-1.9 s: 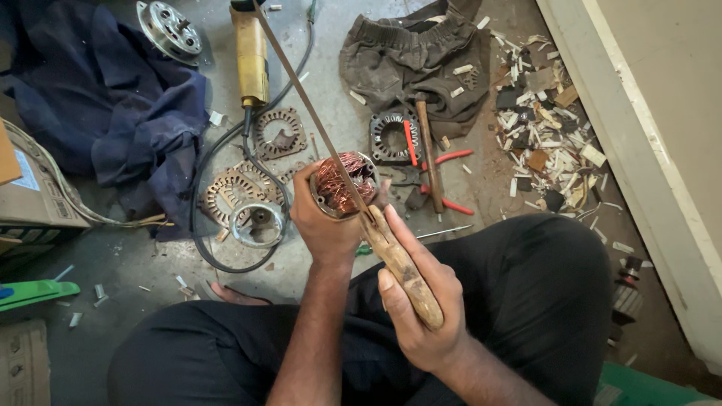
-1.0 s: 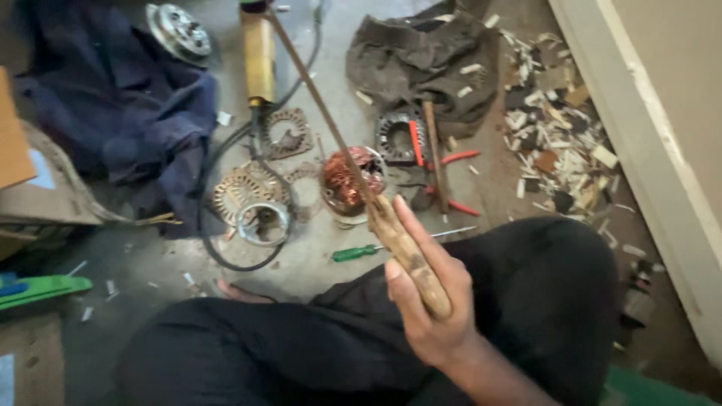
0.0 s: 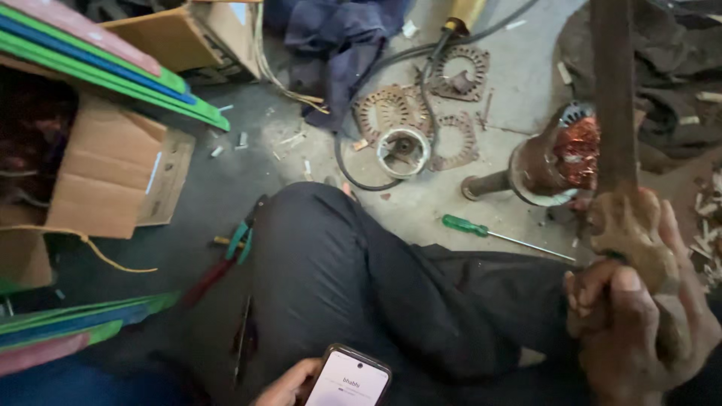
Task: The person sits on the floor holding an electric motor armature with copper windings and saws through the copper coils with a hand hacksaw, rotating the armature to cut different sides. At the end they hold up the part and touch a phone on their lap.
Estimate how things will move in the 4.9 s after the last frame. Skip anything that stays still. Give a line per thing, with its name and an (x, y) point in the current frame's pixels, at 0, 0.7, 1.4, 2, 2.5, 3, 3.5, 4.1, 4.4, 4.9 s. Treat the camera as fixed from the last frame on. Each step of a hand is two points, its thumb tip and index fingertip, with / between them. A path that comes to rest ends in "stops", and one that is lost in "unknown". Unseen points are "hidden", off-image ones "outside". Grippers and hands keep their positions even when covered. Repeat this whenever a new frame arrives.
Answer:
hand saw with wooden handle: (617, 158) (610, 153) (608, 148) (592, 193) (593, 310) (606, 142) (590, 161) (585, 204) (569, 305) (602, 150)
motor armature with copper windings: (561, 158) (561, 158) (572, 155) (565, 166) (559, 140) (556, 159) (561, 159) (565, 173) (536, 132) (556, 155)
left hand: (327, 383)/(340, 358) outside/(337, 364) (589, 210)/(566, 102) (585, 201)/(563, 136) (588, 180)/(556, 124) (590, 195)/(562, 133) (594, 181)/(557, 122) (594, 193)/(566, 138) (575, 161)/(535, 111) (591, 185)/(556, 129)
right hand: (632, 274)/(656, 217) (625, 273)/(643, 214) (624, 272)/(647, 214) (598, 324)/(626, 274) (597, 363)/(591, 321) (638, 280)/(654, 216) (604, 282)/(629, 228) (577, 337)/(612, 287) (586, 369)/(584, 320) (621, 274)/(639, 214)

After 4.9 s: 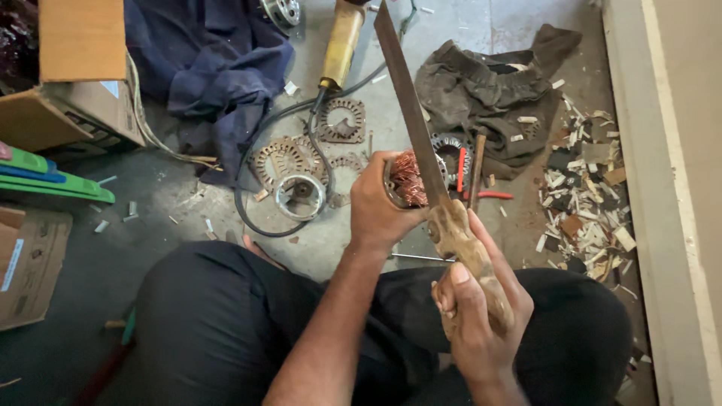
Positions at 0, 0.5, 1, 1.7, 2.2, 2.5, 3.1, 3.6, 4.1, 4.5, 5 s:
hand saw with wooden handle: (430, 174) (430, 200) (497, 314) (425, 167) (426, 168) (427, 170) (461, 200) (424, 242) (454, 178) (429, 169) (429, 181)
motor armature with copper windings: (413, 180) (412, 179) (392, 155) (415, 179) (414, 182) (415, 184) (445, 203) (397, 168) (421, 182) (416, 182) (414, 173)
left hand: (441, 200)/(405, 161) (438, 196)/(401, 159) (429, 172)/(385, 140) (443, 192)/(407, 159) (438, 196)/(401, 160) (436, 200)/(400, 161) (459, 221)/(434, 178) (433, 186)/(399, 150) (453, 207)/(415, 162) (439, 204)/(406, 163) (437, 192)/(403, 152)
right hand: (461, 267)/(468, 217) (450, 304)/(468, 255) (508, 364)/(498, 328) (452, 264)/(465, 227) (451, 258)/(463, 222) (452, 261)/(464, 227) (472, 298)/(492, 263) (439, 353)/(460, 310) (480, 288)/(490, 249) (458, 263)/(469, 226) (450, 277)/(466, 243)

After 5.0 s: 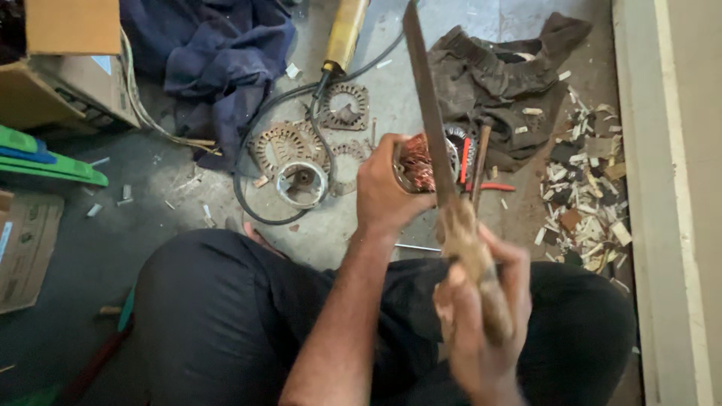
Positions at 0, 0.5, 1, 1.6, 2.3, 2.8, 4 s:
hand saw with wooden handle: (442, 173) (445, 208) (471, 244) (454, 150) (444, 148) (445, 167) (505, 162)
motor armature with copper windings: (423, 164) (419, 162) (434, 181) (433, 174) (423, 174) (425, 177) (463, 188)
left hand: (446, 184)/(412, 142) (448, 184)/(409, 142) (453, 200)/(426, 154) (450, 199)/(427, 155) (445, 201)/(416, 153) (442, 199)/(414, 156) (481, 212)/(455, 165)
right hand: (461, 271)/(477, 236) (467, 315)/(485, 282) (498, 346)/(500, 309) (484, 249)/(492, 213) (469, 242)/(478, 207) (456, 262)/(474, 228) (530, 274)/(542, 233)

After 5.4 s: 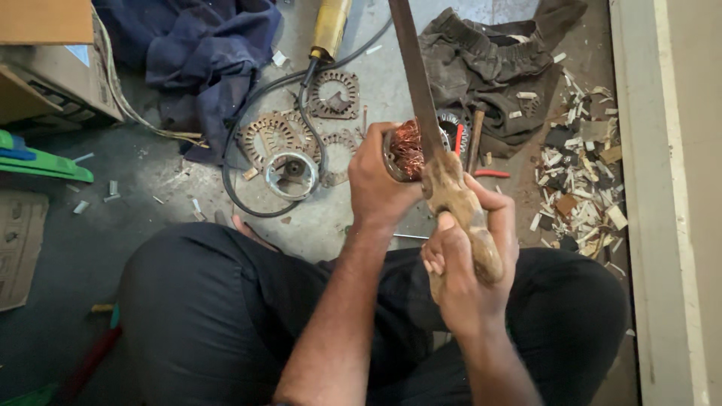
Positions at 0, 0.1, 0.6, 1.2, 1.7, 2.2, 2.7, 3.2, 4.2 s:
hand saw with wooden handle: (428, 127) (432, 136) (437, 152) (468, 145) (441, 135) (428, 135) (432, 219) (445, 144) (462, 240)
motor armature with copper windings: (412, 152) (415, 153) (419, 165) (397, 138) (412, 153) (411, 158) (390, 125) (424, 163) (417, 142)
left hand: (436, 168)/(399, 128) (438, 169)/(403, 131) (440, 183)/(408, 145) (430, 159)/(384, 123) (444, 174)/(402, 134) (439, 173)/(401, 134) (422, 141)/(379, 112) (450, 177)/(415, 142) (444, 166)/(403, 125)
right hand: (444, 218)/(460, 186) (442, 225)/(461, 192) (444, 246)/(461, 213) (498, 282)/(512, 224) (467, 234)/(478, 197) (455, 228)/(465, 194) (459, 327)/(473, 285) (479, 250)/(488, 212) (477, 349)/(502, 290)

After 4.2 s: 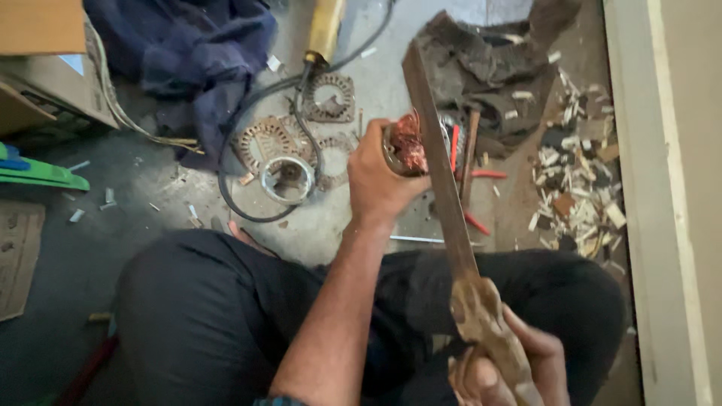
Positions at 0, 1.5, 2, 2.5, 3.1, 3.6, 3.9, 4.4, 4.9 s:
hand saw with wooden handle: (458, 242) (446, 204) (465, 146) (449, 234) (447, 148) (455, 231) (467, 141) (467, 173) (485, 150)
motor armature with copper windings: (412, 145) (417, 158) (412, 160) (412, 156) (429, 179) (421, 166) (434, 179) (442, 187) (427, 162)
left hand: (439, 168)/(397, 128) (439, 176)/(403, 138) (442, 180)/(401, 140) (437, 172)/(398, 136) (447, 200)/(422, 155) (451, 191)/(412, 147) (456, 195)/(428, 156) (458, 190)/(431, 150) (454, 182)/(417, 143)
right hand: (474, 353)/(499, 293) (466, 322)/(483, 285) (498, 273)/(510, 227) (470, 347)/(488, 307) (473, 244)/(487, 214) (491, 334)/(501, 295) (494, 257)/(503, 217) (483, 290)/(494, 257) (518, 277)/(526, 232)

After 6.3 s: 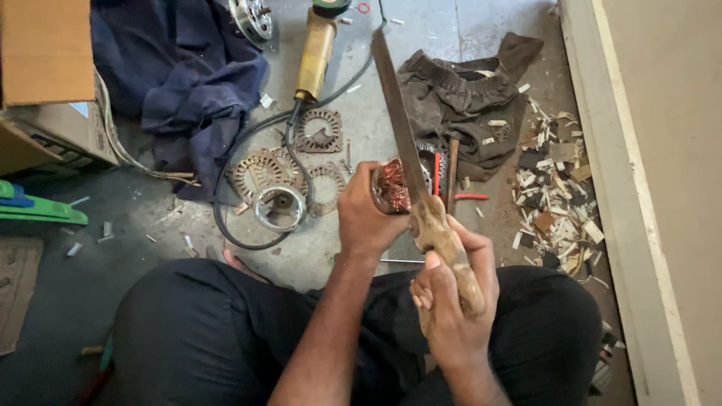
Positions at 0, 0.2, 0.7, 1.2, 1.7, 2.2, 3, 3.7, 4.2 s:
hand saw with wooden handle: (413, 174) (426, 209) (420, 168) (399, 208) (409, 223) (417, 265) (403, 208) (445, 172) (424, 178)
motor armature with copper windings: (398, 187) (402, 181) (395, 191) (375, 171) (379, 176) (372, 175) (384, 184) (423, 205) (408, 197)
left hand: (419, 208)/(386, 172) (421, 196)/(388, 160) (420, 211)/(387, 172) (406, 185)/(370, 162) (410, 191)/(374, 162) (405, 189)/(363, 162) (408, 199)/(371, 169) (436, 221)/(412, 185) (423, 220)/(399, 181)
right hand: (433, 259)/(447, 225) (442, 301)/(457, 269) (450, 266)/(459, 227) (420, 302)/(437, 269) (439, 318)/(451, 280) (448, 368)/(459, 326) (422, 306)/(437, 270) (468, 264)/(478, 234) (442, 279)/(456, 251)

